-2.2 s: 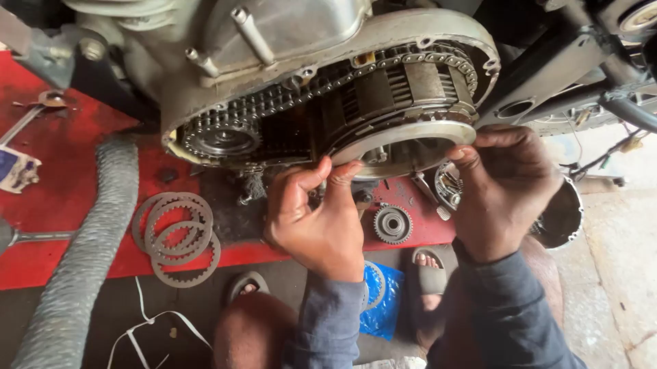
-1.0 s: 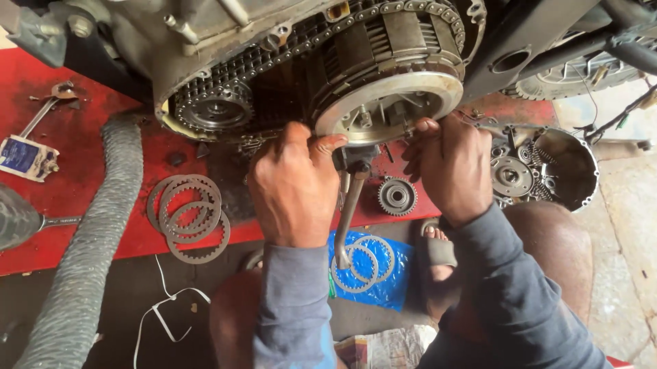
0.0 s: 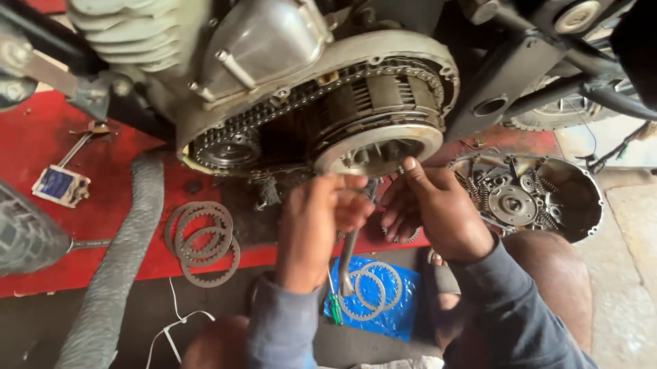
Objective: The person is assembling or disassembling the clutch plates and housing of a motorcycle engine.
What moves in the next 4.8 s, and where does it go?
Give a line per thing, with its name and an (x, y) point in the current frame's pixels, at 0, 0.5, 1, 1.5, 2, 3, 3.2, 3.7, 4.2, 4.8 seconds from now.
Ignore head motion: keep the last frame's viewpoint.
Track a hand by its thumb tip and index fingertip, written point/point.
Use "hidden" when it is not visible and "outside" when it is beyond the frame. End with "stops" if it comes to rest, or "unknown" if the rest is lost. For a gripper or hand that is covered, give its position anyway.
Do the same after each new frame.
silver clutch hub with stacked plates: (378, 147) (383, 149) (382, 149) (381, 143) (369, 151) (362, 150) (362, 150) (359, 147) (359, 148) (375, 146)
left hand: (328, 173)/(361, 184) (346, 164)/(365, 170) (370, 162)/(381, 178) (346, 158)/(372, 165) (346, 162)/(362, 190) (358, 165)/(361, 179) (363, 162)/(349, 159) (362, 167)/(352, 152) (373, 164)/(355, 155) (367, 151)/(383, 177)
right hand: (411, 160)/(389, 200) (410, 161)/(391, 184) (400, 165)/(385, 193) (402, 162)/(391, 188) (392, 170)/(390, 196) (384, 179)/(383, 191) (376, 182)/(378, 181) (395, 120)/(435, 104) (402, 115)/(429, 108) (451, 120)/(451, 122)

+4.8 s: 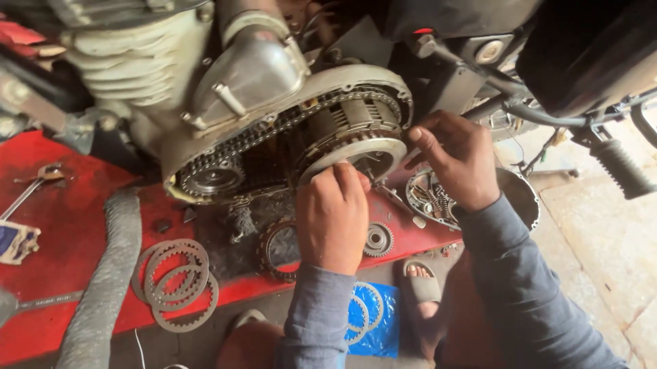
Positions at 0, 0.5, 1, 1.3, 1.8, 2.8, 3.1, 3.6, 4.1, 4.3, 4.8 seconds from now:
silver clutch hub with stacked plates: (353, 160) (363, 156) (372, 153) (376, 155) (376, 155) (370, 166) (367, 167) (358, 163) (374, 178) (365, 181) (363, 177)
left hand: (349, 164)/(364, 186) (357, 159)/(373, 185) (367, 155)/(369, 184) (372, 160)/(370, 193) (367, 160)/(355, 191) (314, 203)/(310, 176) (321, 187)/(302, 184) (306, 195)/(296, 197) (342, 200)/(304, 220) (336, 194)/(308, 222) (339, 192)/(307, 213)
right hand: (413, 132)/(413, 134) (410, 133)/(420, 135) (387, 175)/(381, 188) (387, 172)/(394, 190) (412, 170)/(403, 188) (406, 174)/(403, 185) (393, 173)/(411, 186) (394, 160)/(415, 188) (408, 175)/(415, 182) (407, 171)/(414, 180) (416, 169)/(428, 180)

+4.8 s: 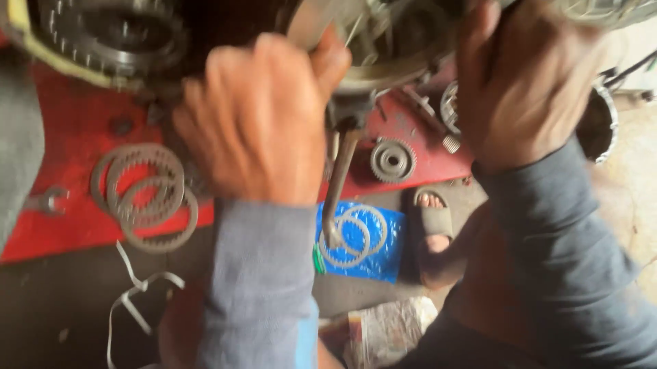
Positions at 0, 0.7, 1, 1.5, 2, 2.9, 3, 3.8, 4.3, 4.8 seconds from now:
silver clutch hub with stacked plates: (390, 29) (413, 22) (417, 23) (420, 18) outside outside outside outside (439, 2) outside
left hand: (341, 50)/(279, 82) (350, 47)/(291, 108) (331, 58)/(302, 96) (331, 52)/(295, 104) (386, 38)/(411, 52) outside/(407, 42) outside/(411, 36) outside/(441, 45) outside/(449, 18) outside/(412, 34)
right hand: (495, 28)/(508, 58) (470, 29)/(493, 76) (489, 25)/(497, 68) (478, 29)/(495, 75) (432, 31)/(413, 93) (434, 49)/(417, 87) (447, 36)/(421, 76) (480, 31)/(438, 81) (445, 45)/(453, 65) (482, 44)/(458, 120)

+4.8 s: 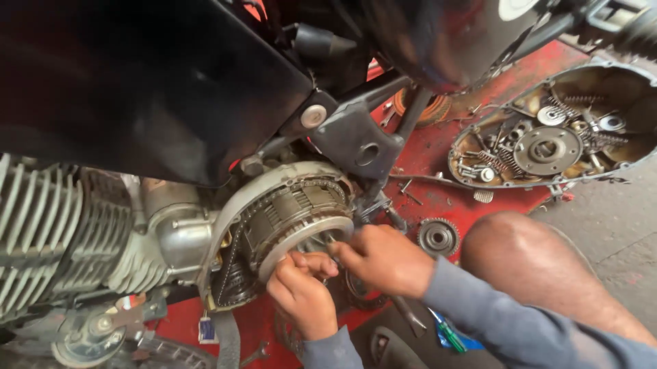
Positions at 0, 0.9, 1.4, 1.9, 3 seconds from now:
silver clutch hub with stacked plates: (306, 245) (319, 255) (311, 258) (310, 259) (295, 255)
left hand: (285, 255)/(309, 261) (302, 264)/(323, 246) (294, 268)/(323, 275) (293, 259)/(322, 271) (284, 255)/(309, 247)
right hand: (335, 247)/(359, 271) (355, 249)/(352, 216) (346, 259)/(357, 223) (342, 257)/(341, 244) (324, 249)/(323, 237)

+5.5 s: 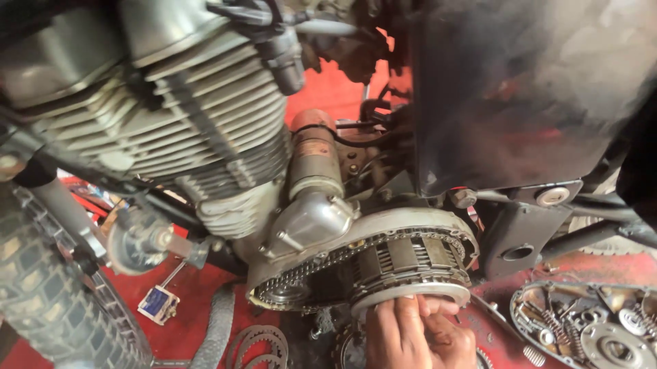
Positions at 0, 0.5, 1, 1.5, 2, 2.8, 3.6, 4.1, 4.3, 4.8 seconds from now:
silver clutch hub with stacked plates: (411, 301) (403, 295) (411, 297) (401, 296) (401, 299) (423, 285) (436, 287) (436, 286) (443, 286) (449, 285)
left hand: (414, 297)/(415, 288) (408, 298)/(400, 328) (416, 305)/(402, 328) (406, 286)/(396, 285) (402, 282)/(393, 267) (432, 292)/(420, 312) (435, 291)/(419, 310) (420, 289)/(416, 309) (426, 288)/(422, 309) (436, 289)/(428, 308)
right hand: (416, 323)/(414, 308) (401, 330)/(408, 303) (404, 329)/(410, 314) (437, 304)/(450, 303) (437, 301)/(452, 295) (453, 299)/(470, 297) (471, 308)/(494, 290) (477, 307)/(493, 282) (486, 305)/(497, 276) (487, 306)/(499, 271)

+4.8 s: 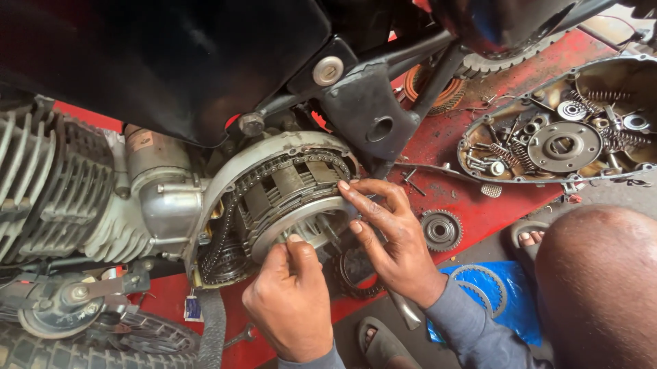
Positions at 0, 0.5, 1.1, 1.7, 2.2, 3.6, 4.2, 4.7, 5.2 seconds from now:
silver clutch hub with stacked plates: (305, 225) (302, 227) (300, 228) (301, 228) (280, 248) (315, 214) (330, 216) (341, 191) (328, 215)
left hand: (293, 237)/(301, 256) (293, 237)/(298, 259) (290, 238)/(295, 257) (288, 241)/(291, 257) (270, 256)/(282, 270) (262, 279)/(278, 274) (294, 250)/(280, 255) unknown
right hand: (354, 224)/(344, 185) (352, 222)/(335, 186) (341, 217)/(334, 188) (348, 214)/(354, 191) (325, 230)/(330, 222) (351, 193)/(355, 179) (377, 161)/(373, 151) (380, 167)/(373, 152) (382, 164)/(372, 152)

